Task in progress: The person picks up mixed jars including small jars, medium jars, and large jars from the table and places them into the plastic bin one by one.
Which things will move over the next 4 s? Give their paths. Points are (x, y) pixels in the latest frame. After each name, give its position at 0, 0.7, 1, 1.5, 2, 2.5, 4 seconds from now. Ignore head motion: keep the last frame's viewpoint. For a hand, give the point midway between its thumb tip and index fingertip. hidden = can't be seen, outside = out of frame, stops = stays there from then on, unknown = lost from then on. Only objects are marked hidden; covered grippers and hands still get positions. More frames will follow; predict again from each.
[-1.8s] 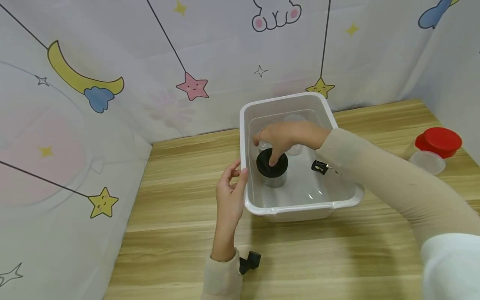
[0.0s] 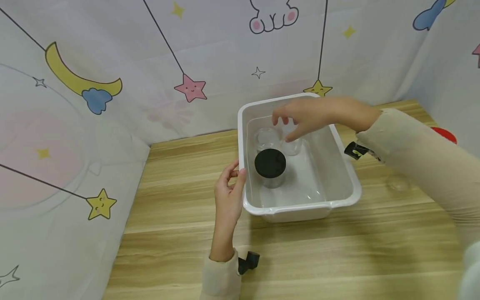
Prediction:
right hand: (277, 133) (288, 125) (294, 123) (311, 118) (327, 117) (344, 117) (401, 123)

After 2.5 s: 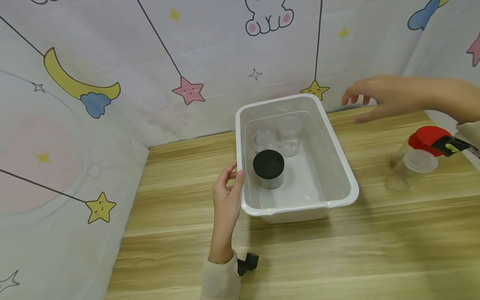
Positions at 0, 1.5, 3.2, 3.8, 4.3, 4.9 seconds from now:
right hand: (341, 117) (398, 122) unknown

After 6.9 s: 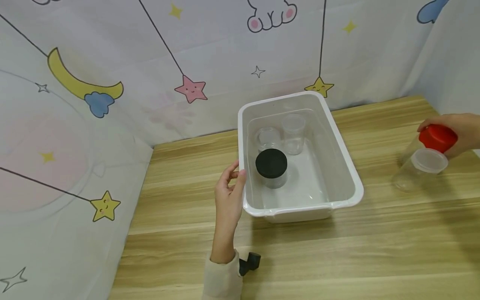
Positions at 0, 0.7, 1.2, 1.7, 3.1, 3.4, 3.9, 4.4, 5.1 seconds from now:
clear jar with red lid: (428, 144) (430, 140) (430, 136) (430, 132) (413, 121) (410, 120) (404, 117) (397, 117) (391, 118)

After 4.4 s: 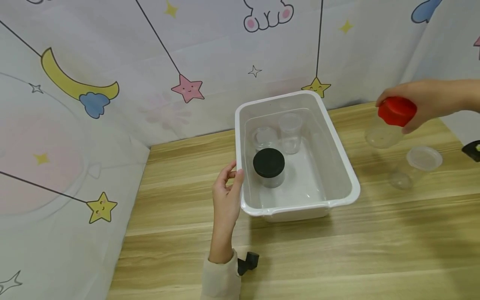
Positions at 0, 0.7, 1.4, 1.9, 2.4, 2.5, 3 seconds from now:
clear jar with red lid: (391, 122) (385, 122) (384, 119) (383, 116) (383, 111) (385, 109) (389, 95)
right hand: (382, 119) (377, 120) (376, 117) (376, 115) (376, 111) (377, 109) (381, 96)

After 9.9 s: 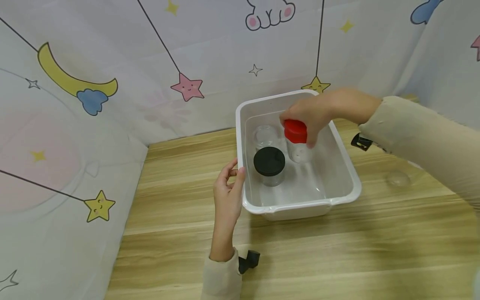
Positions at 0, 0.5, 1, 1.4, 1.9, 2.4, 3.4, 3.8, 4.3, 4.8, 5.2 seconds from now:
clear jar with red lid: (298, 139) (297, 142) (298, 146) (300, 149) (300, 150) (298, 151) (295, 151) (295, 151) stops
right hand: (292, 139) (289, 142) (290, 145) (290, 148) (289, 149) (286, 148) (283, 150) (283, 150) (285, 152) stops

